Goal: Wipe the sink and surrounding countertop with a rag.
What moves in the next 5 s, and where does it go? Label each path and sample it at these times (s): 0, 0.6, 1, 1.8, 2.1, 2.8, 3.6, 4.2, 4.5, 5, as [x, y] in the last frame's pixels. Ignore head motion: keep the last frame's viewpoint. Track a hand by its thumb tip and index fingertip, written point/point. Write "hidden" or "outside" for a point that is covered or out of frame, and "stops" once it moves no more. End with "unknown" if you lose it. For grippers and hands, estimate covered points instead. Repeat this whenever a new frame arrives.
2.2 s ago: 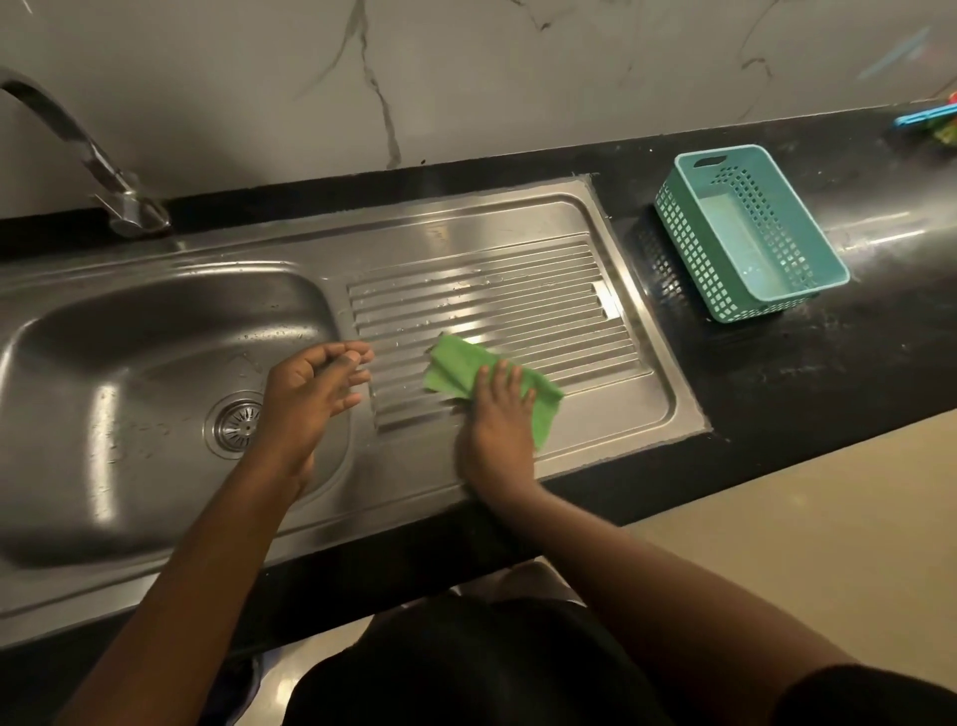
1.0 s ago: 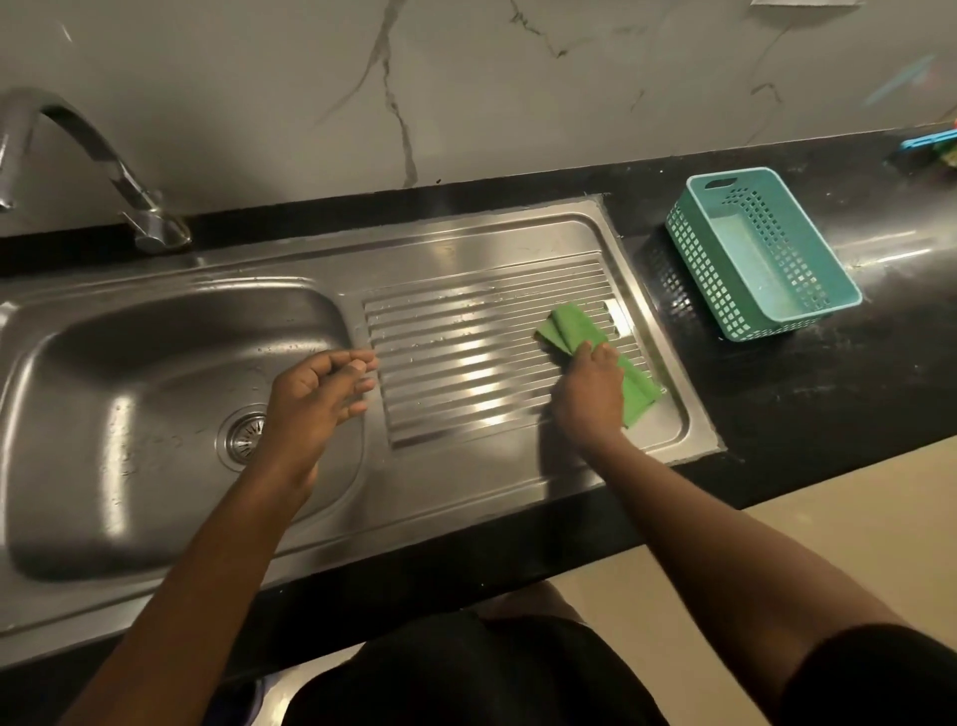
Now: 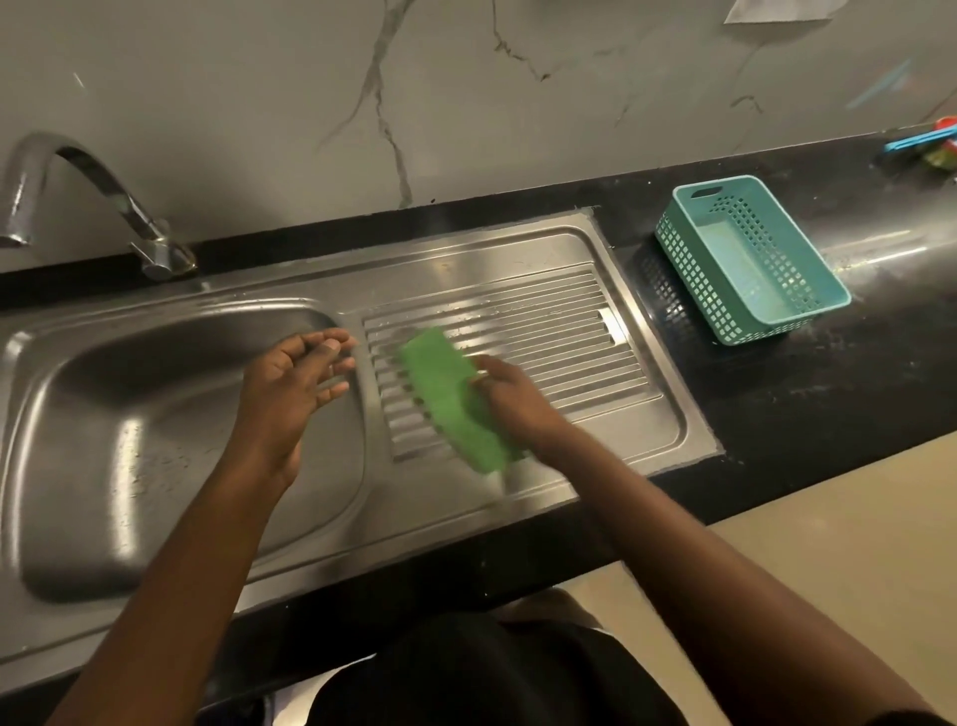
green cleaning rag: [453, 400] [605, 346] [435, 370] [594, 264] [580, 300] [358, 356] [559, 309] [404, 351] [370, 387] [523, 369]
left hand: [328, 344]/[346, 336] [341, 372]/[355, 365] [327, 370]/[342, 363] [347, 355]/[362, 347] [336, 363]/[352, 356] [310, 371]/[325, 362] [318, 372]/[331, 362] [297, 373]/[313, 362] [309, 369]/[326, 360] [363, 372]/[375, 363]
right hand: [480, 388]/[452, 376] [573, 369]/[614, 346] [431, 407]/[444, 369] [587, 290]/[592, 270] [561, 323]/[579, 306] [354, 388]/[350, 372] [560, 339]/[562, 338] [397, 386]/[399, 369] [385, 366]/[374, 371] [551, 358]/[551, 330]

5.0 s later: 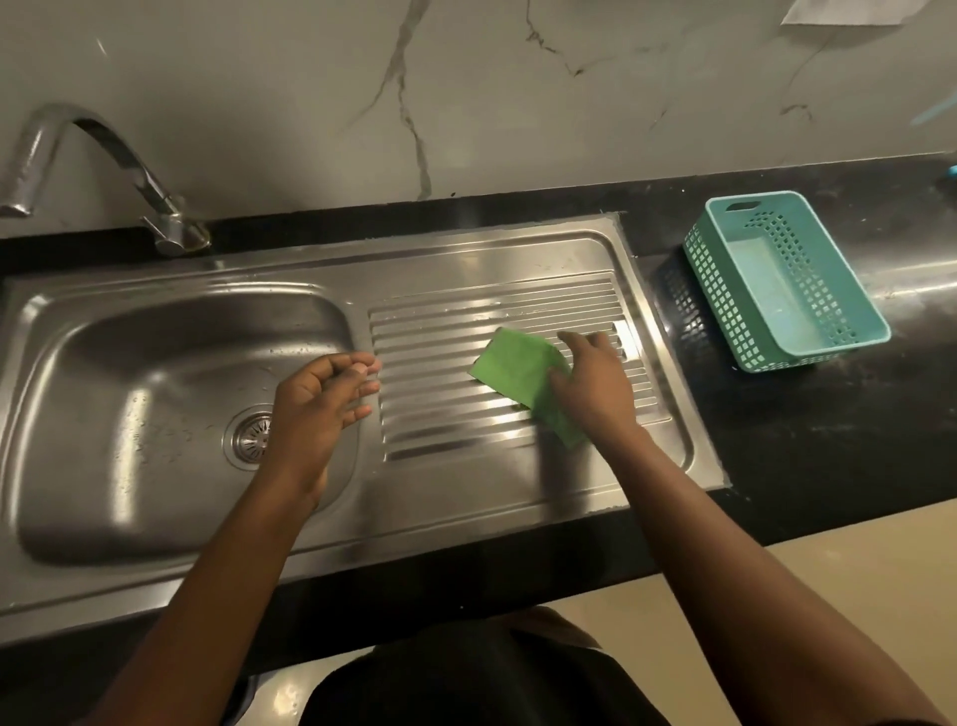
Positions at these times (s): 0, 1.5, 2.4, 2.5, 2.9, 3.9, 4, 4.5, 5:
green cleaning rag: [526, 377] [432, 329] [583, 281] [571, 282] [371, 319] [562, 264] [521, 268] [352, 285] [459, 245]
left hand: [356, 369]/[370, 360] [321, 352]/[339, 344] [314, 362]/[331, 354] [309, 360]/[326, 353] [295, 353]/[314, 344] [304, 361]/[321, 353] [303, 361]/[322, 353] [276, 357]/[294, 347] [258, 371]/[277, 364]
right hand: [556, 369]/[560, 339] [428, 347]/[442, 311] [573, 303]/[597, 288] [565, 308]/[584, 294] [387, 346]/[387, 313] [545, 284]/[570, 272] [514, 291]/[528, 280] [366, 279]/[358, 292] [457, 268]/[462, 253]

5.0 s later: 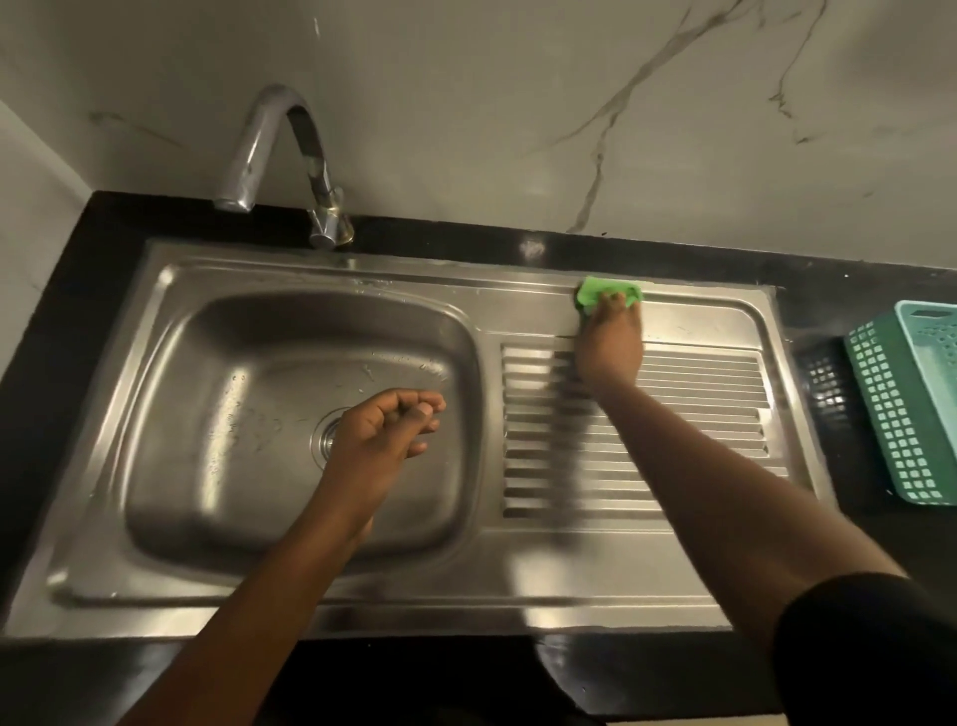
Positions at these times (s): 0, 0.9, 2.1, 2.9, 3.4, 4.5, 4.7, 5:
green cleaning rag: [609, 293] [481, 286] [502, 580] [517, 559] [475, 367] [205, 286] [333, 274] [369, 268]
left hand: [418, 409]/[434, 403] [359, 429]/[380, 420] [350, 569]/[372, 551] [238, 525]/[258, 517] [252, 465]/[272, 457] [138, 449]/[159, 437] [135, 443]/[155, 432] [121, 447]/[142, 435]
right hand: [603, 318]/[607, 301] [502, 287]/[493, 282] [515, 564]/[497, 572] [517, 579]/[534, 533] [491, 380]/[488, 365] [238, 308]/[216, 281] [347, 308]/[344, 268] [356, 294]/[365, 259]

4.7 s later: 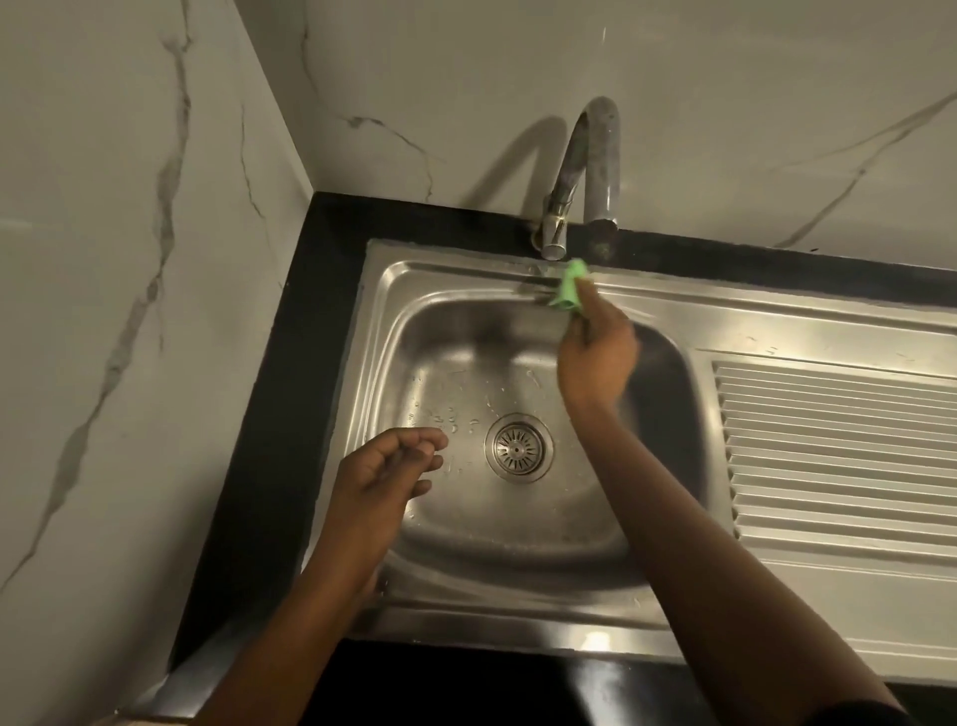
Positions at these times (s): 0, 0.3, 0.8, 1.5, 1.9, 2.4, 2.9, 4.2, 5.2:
green cleaning rag: [570, 286] [589, 279] [398, 281] [554, 292] [447, 276] [386, 288] [364, 539] [345, 501] [673, 637]
left hand: [421, 449]/[441, 440] [406, 452]/[424, 441] [381, 461]/[396, 451] [380, 467]/[396, 457] [386, 462]/[399, 452] [371, 486]/[385, 476] [320, 494]/[336, 480] [292, 485]/[307, 473] [479, 566]/[500, 551]
right hand: [581, 320]/[581, 280] [573, 305]/[581, 269] [402, 307]/[384, 287] [553, 311]/[547, 291] [440, 299]/[440, 289] [397, 310]/[380, 289] [390, 561]/[355, 542] [357, 557]/[347, 520] [721, 685]/[654, 615]

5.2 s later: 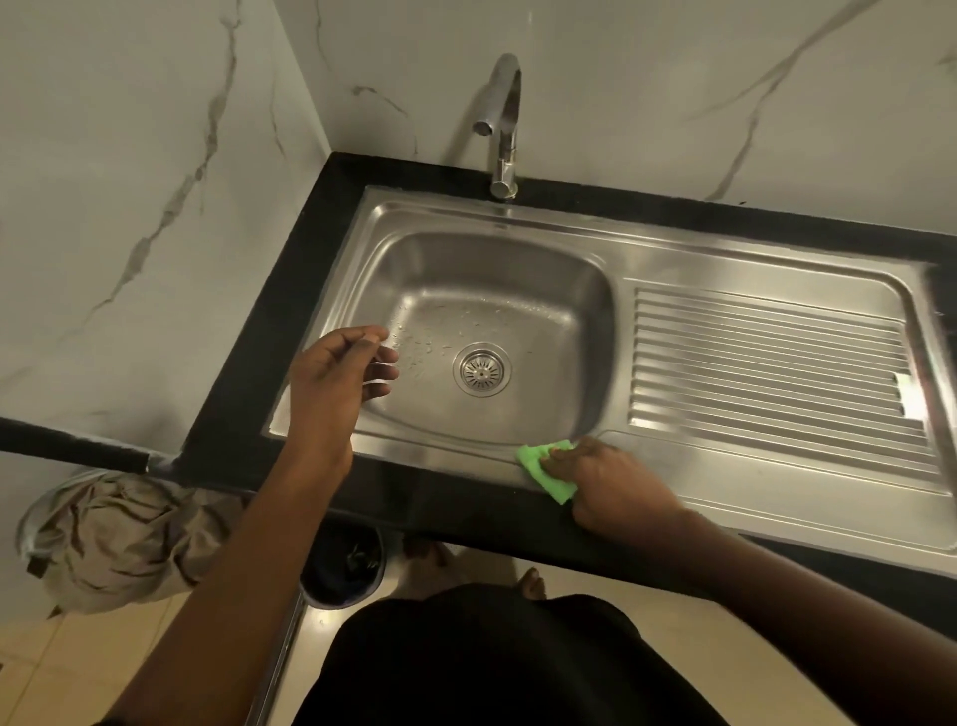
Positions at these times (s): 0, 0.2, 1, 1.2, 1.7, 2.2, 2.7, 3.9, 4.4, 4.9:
green cleaning rag: [549, 467] [614, 457] [486, 439] [485, 398] [430, 422] [570, 285] [433, 242] [427, 274] [513, 303] [434, 280]
left hand: [373, 341]/[389, 334] [380, 350]/[397, 344] [420, 327]/[435, 324] [410, 304]/[422, 302] [378, 298]/[389, 295] [366, 300]/[378, 294] [352, 305]/[363, 298] [358, 302]/[374, 299] [371, 306]/[384, 299] [349, 301]/[362, 296]
right hand: [577, 498]/[540, 456] [648, 459]/[606, 436] [494, 470]/[479, 435] [496, 412]/[491, 417] [430, 443]/[427, 434] [559, 301]/[568, 295] [429, 272]/[426, 251] [419, 295]/[419, 279] [514, 310]/[518, 295] [427, 294]/[439, 275]

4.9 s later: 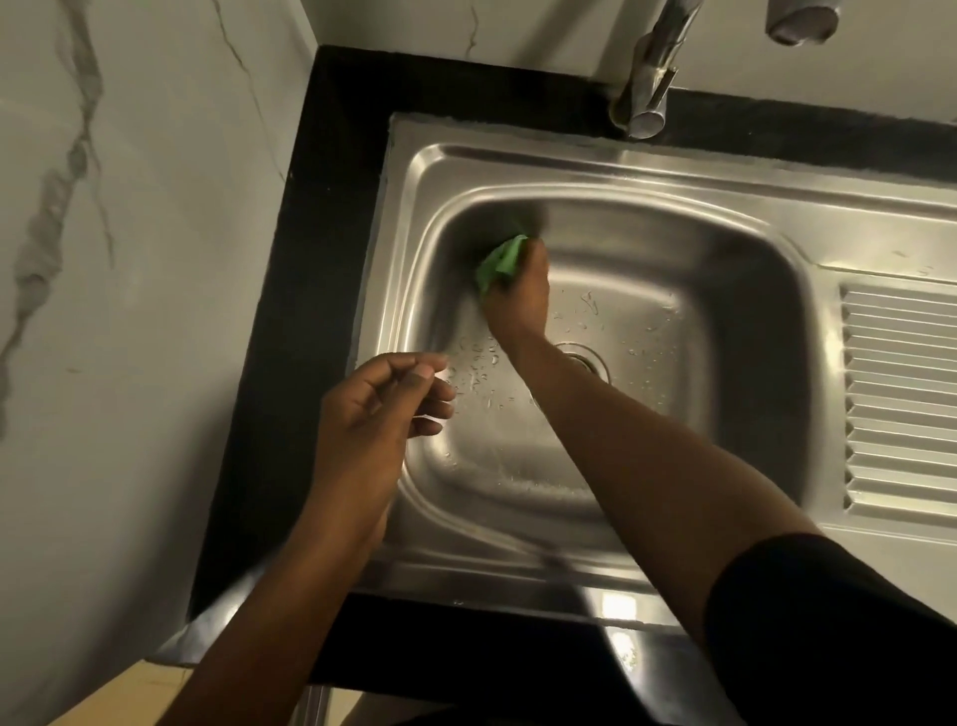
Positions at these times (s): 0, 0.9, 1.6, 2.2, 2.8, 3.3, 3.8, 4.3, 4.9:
green cleaning rag: [501, 262] [506, 341] [445, 474] [447, 300] [491, 487] [575, 519] hidden hidden [542, 510]
left hand: [422, 371]/[444, 360] [380, 367]/[401, 359] [404, 359]/[425, 348] [385, 371]/[406, 364] [401, 360]/[424, 348] [456, 382]/[478, 375] [473, 393]/[498, 385] [497, 415]/[524, 407] [487, 411]/[514, 407]
right hand: [492, 284]/[507, 253] [523, 365]/[507, 330] [468, 472]/[442, 469] [445, 323]/[435, 318] [499, 482]/[487, 482] [591, 508]/[554, 501] [752, 367]/[761, 362] [699, 388]/[688, 387] [516, 463]/[519, 454]

